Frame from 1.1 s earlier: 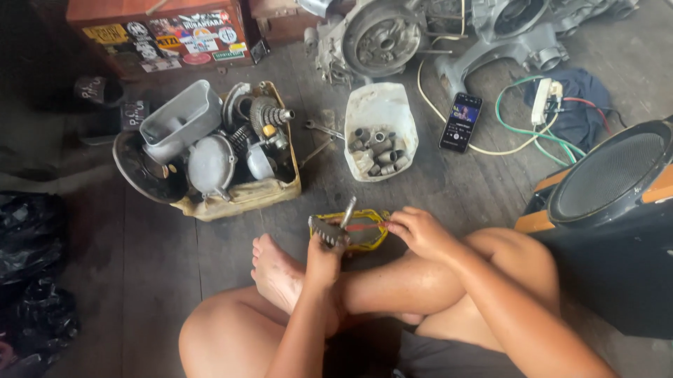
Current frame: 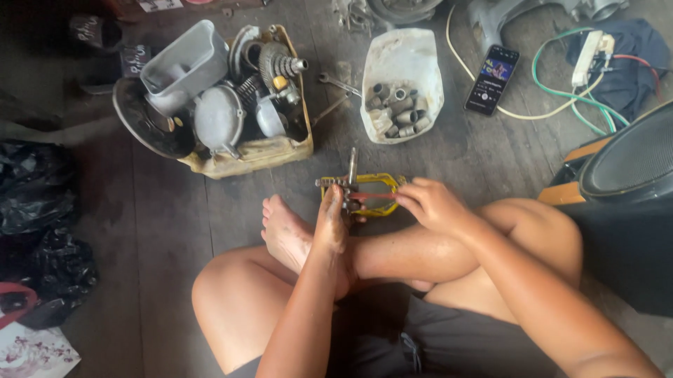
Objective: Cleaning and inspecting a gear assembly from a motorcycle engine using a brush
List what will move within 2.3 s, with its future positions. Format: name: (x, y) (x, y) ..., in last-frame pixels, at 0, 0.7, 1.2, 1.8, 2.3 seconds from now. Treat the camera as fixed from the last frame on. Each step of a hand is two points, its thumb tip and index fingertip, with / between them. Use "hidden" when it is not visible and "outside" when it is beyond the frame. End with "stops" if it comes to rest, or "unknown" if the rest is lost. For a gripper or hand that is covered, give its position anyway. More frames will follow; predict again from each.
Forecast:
metal gear with shaft: (347, 186) (353, 191) (351, 193) (351, 199) (354, 208)
thin red-handled brush: (381, 195) (378, 199) (390, 200) (392, 202) (386, 210)
left hand: (334, 186)/(348, 185) (342, 193)/(353, 178) (356, 200)/(350, 179) (374, 207)/(362, 192) (386, 213)/(362, 196)

